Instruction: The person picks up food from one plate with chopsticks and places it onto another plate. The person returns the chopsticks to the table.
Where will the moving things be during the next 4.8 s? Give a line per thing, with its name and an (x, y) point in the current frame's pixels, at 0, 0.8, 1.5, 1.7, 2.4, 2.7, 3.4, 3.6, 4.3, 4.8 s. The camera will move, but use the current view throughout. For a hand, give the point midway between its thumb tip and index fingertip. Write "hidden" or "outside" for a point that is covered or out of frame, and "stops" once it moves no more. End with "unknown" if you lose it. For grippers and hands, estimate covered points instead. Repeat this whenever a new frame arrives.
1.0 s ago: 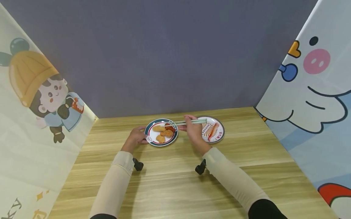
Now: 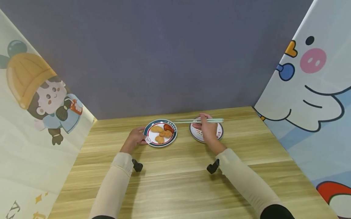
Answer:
pair of pale green chopsticks: (199, 121) (220, 123) (233, 127) (237, 129) (245, 130) (241, 132) (237, 130) (236, 130) (229, 127) (216, 126)
long orange-red shrimp: (211, 132) (211, 132) (211, 132) (211, 132) (211, 132) (211, 132) (211, 129) (209, 128) (203, 125) (191, 124)
right hand: (202, 114) (223, 117) (235, 121) (240, 122) (248, 124) (245, 125) (241, 125) (240, 125) (233, 122) (221, 121)

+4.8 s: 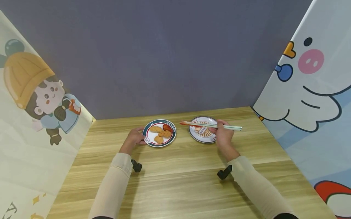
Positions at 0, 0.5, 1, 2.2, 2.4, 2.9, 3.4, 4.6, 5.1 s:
pair of pale green chopsticks: (216, 126) (199, 126) (187, 127) (179, 128) (184, 127) (189, 125) (192, 133) (186, 153) (186, 158)
long orange-red shrimp: (190, 124) (176, 125) (164, 129) (157, 136) stops
right hand: (220, 121) (206, 120) (193, 121) (181, 123) (184, 122) (189, 121) (187, 132) (183, 157) (187, 162)

